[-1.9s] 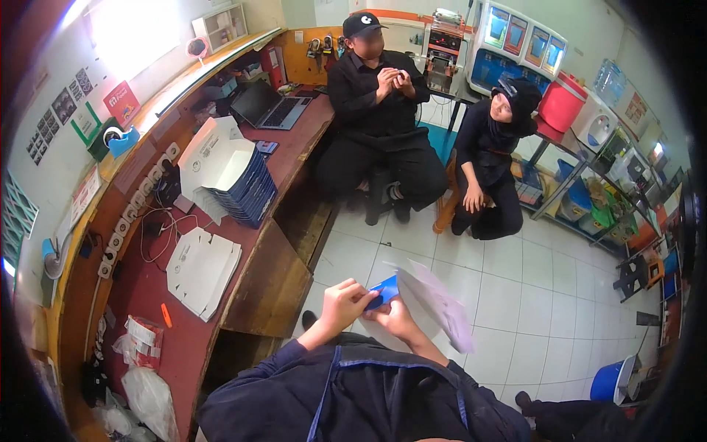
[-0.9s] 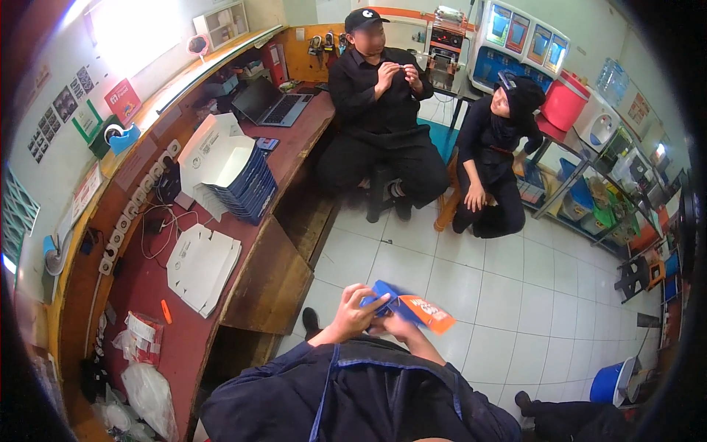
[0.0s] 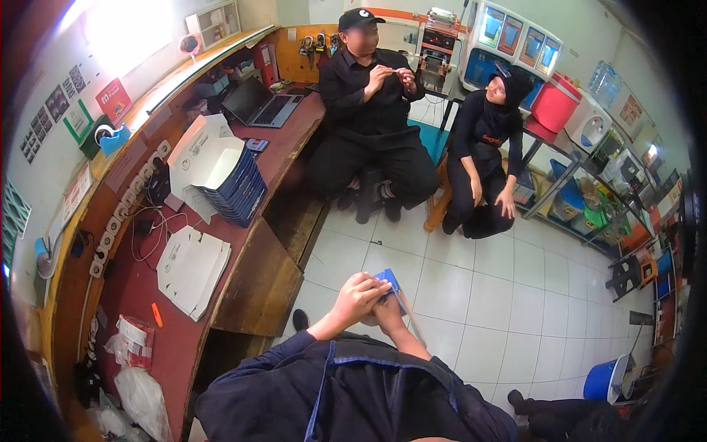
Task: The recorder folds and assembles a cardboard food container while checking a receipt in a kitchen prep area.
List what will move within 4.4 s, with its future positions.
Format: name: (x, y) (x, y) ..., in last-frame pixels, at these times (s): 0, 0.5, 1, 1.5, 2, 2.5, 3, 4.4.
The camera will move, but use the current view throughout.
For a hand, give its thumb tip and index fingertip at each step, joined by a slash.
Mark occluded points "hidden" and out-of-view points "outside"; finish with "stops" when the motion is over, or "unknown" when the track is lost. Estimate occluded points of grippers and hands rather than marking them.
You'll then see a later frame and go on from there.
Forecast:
blue and orange cardboard food box: (392, 294) (400, 301) (356, 295) (284, 254) (233, 208) (331, 133) (245, 160) (220, 158)
stack of nested blue food boxes: (231, 186) (231, 186) (231, 186) (231, 186) (231, 186) (231, 186) (231, 201) (216, 196)
left hand: (381, 295)/(390, 285) (381, 294)/(385, 285) (357, 307)/(359, 281) (276, 281)/(273, 220) (229, 243)/(210, 195) (221, 201)/(215, 172) (220, 205)/(221, 202) (220, 208)/(211, 200)
right hand: (366, 296)/(370, 285) (360, 304)/(367, 295) (352, 308)/(351, 280) (289, 233)/(288, 248) (248, 195)/(251, 201) (255, 156)/(255, 144) (236, 141)/(235, 131) (198, 183)/(205, 176)

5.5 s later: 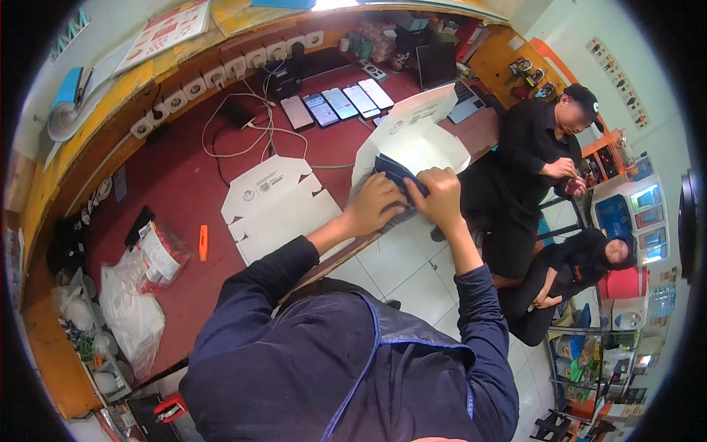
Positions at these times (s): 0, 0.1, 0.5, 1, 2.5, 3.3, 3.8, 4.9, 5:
blue and orange cardboard food box: (420, 147) (417, 147) (415, 154) (434, 142) (455, 155) stops
blue and orange cardboard food box: (279, 208) (279, 208) (279, 208) (287, 215) (372, 204) (495, 307) (504, 329) (445, 367) (442, 368)
stack of nested blue food boxes: (403, 177) (402, 177) (403, 185) (404, 177) (422, 178) stops
left hand: (399, 209)/(400, 202) (400, 208)/(401, 203) (397, 209)/(396, 194) (326, 258)/(327, 234) (355, 230)/(349, 204) (471, 297)/(473, 271) (477, 317)/(478, 297) (434, 353)/(434, 353) (434, 350)/(433, 348)
right hand: (407, 182)/(420, 184) (404, 182)/(415, 185) (395, 210)/(413, 201) (410, 193)/(420, 182) (402, 309)/(423, 307) (488, 348)/(526, 350) (471, 365)/(509, 343) (446, 352)/(450, 347) (443, 354)/(445, 348)

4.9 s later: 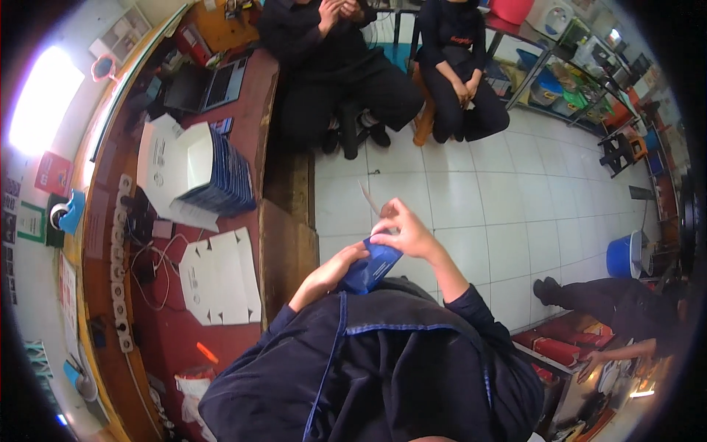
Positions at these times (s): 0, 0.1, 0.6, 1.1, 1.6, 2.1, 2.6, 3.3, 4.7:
blue and orange cardboard food box: (370, 262) (370, 264) (367, 238) (361, 204) (397, 218) (389, 221) (394, 221) (403, 214) (384, 233)
left hand: (367, 255)/(379, 251) (366, 253)/(376, 248) (337, 231)/(323, 214) (323, 244)/(316, 219) (362, 246)/(364, 210) (386, 261)/(348, 208) (374, 239)/(361, 223) (370, 235)/(368, 224) (367, 218)/(351, 206)
right hand: (375, 243)/(376, 235) (375, 248)/(373, 240) (393, 260)/(381, 231) (413, 257)/(416, 219) (375, 217)/(373, 215) (376, 233)/(369, 219) (371, 230)/(369, 215) (381, 212)/(376, 203) (370, 254)/(367, 241)

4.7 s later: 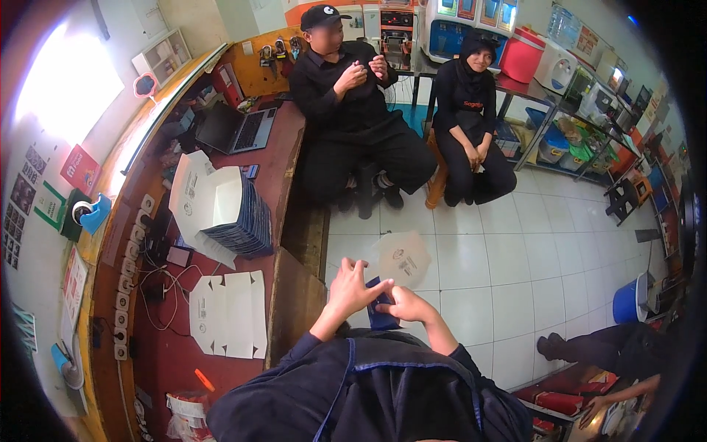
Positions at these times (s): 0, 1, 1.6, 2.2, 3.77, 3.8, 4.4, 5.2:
blue and orange cardboard food box: (391, 288) (402, 291) (447, 302) (434, 268) (175, 189) (172, 189) (206, 172) (224, 198)
stack of nested blue food boxes: (240, 221) (240, 221) (240, 221) (240, 221) (230, 219) (228, 219) (244, 205) (259, 231)
left hand: (377, 274)/(363, 262) (388, 289)/(390, 284) (377, 328)/(393, 265) (374, 312)/(352, 263) (253, 233)/(248, 225) (252, 233)/(247, 226) (244, 243)/(241, 241) (281, 262)/(245, 267)
right hand: (376, 306)/(375, 295) (377, 294)/(376, 286) (392, 277)/(380, 288) (399, 251)/(406, 234) (231, 224)/(216, 218) (230, 225)/(216, 220) (229, 237)/(236, 230) (382, 73)/(407, 69)

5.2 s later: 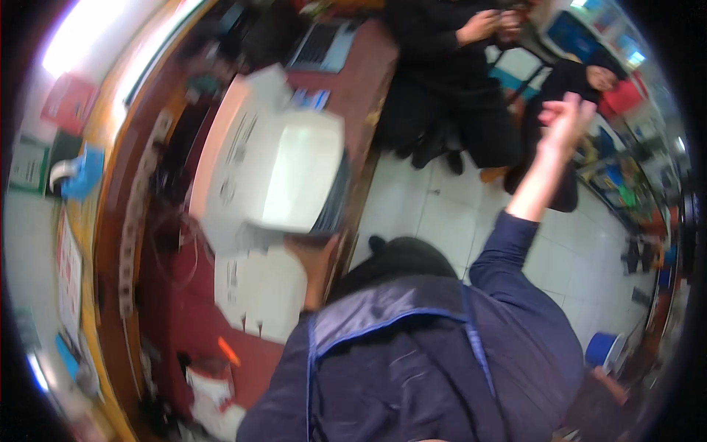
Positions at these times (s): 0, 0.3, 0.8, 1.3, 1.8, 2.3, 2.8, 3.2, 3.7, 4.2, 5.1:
blue and orange cardboard food box: (287, 168) (286, 169) (172, 341) (146, 354) (153, 365) (140, 343) stops
stack of nested blue food boxes: (315, 193) (309, 201) (222, 324) (185, 334) (183, 336) (168, 323) stops
blue and orange cardboard food box: (260, 291) (260, 291) (260, 291) (260, 291) (260, 291) (260, 291) (267, 283) (257, 272) stops
left hand: (337, 239)/(288, 233) (340, 229)/(296, 222) (276, 310)/(270, 334) (225, 315)/(226, 333) (220, 317)/(224, 341) (199, 309)/(199, 341) (333, 281)/(303, 259) (307, 263)/(299, 259) (302, 270)/(297, 282) (307, 276)/(298, 269) (295, 269)/(295, 265)
right hand: (566, 89)/(582, 94) (437, 91)/(427, 85) (245, 215)/(232, 198) (237, 127)/(237, 109) (287, 181)/(276, 167) (286, 203)/(277, 194) (299, 246)/(300, 238) (296, 202)/(294, 197) (279, 114)/(275, 103) (281, 105)/(269, 101) (267, 104)/(248, 107)

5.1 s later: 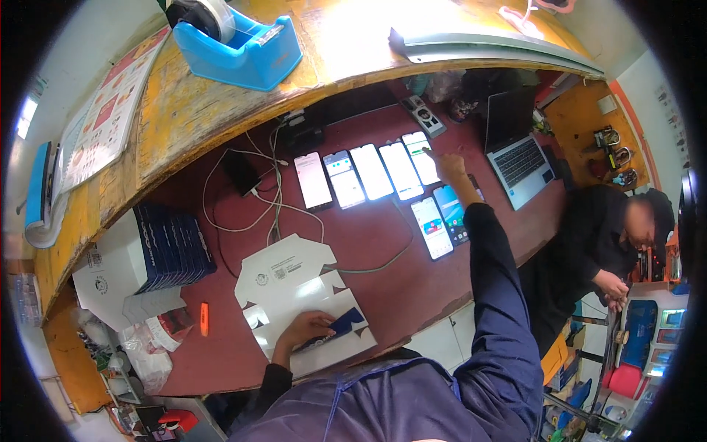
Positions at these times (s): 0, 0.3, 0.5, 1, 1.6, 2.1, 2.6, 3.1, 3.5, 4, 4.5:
blue and orange cardboard food box: (300, 301) (300, 298) (330, 307) (349, 352) (313, 383) (306, 387) (304, 361) (347, 382) (352, 389) (342, 387) (351, 314)
left hand: (333, 331)/(333, 325) (324, 321)/(322, 324) (305, 319)/(305, 320) (334, 409)/(343, 363) (327, 419)/(309, 404) (307, 418)/(294, 406) (337, 409)/(334, 387) (337, 404)/(341, 405) (343, 403)/(347, 406) (301, 387)/(315, 389) (314, 372)/(307, 344)
right hand: (442, 164)/(426, 145) (434, 224)/(443, 199) (382, 306)/(382, 281) (382, 378)/(366, 380) (369, 415)/(361, 428) (342, 429)/(333, 436) (328, 432)/(354, 393) (356, 388)/(359, 377) (354, 398)/(355, 392) (361, 425)/(352, 408) (404, 378)/(398, 356)

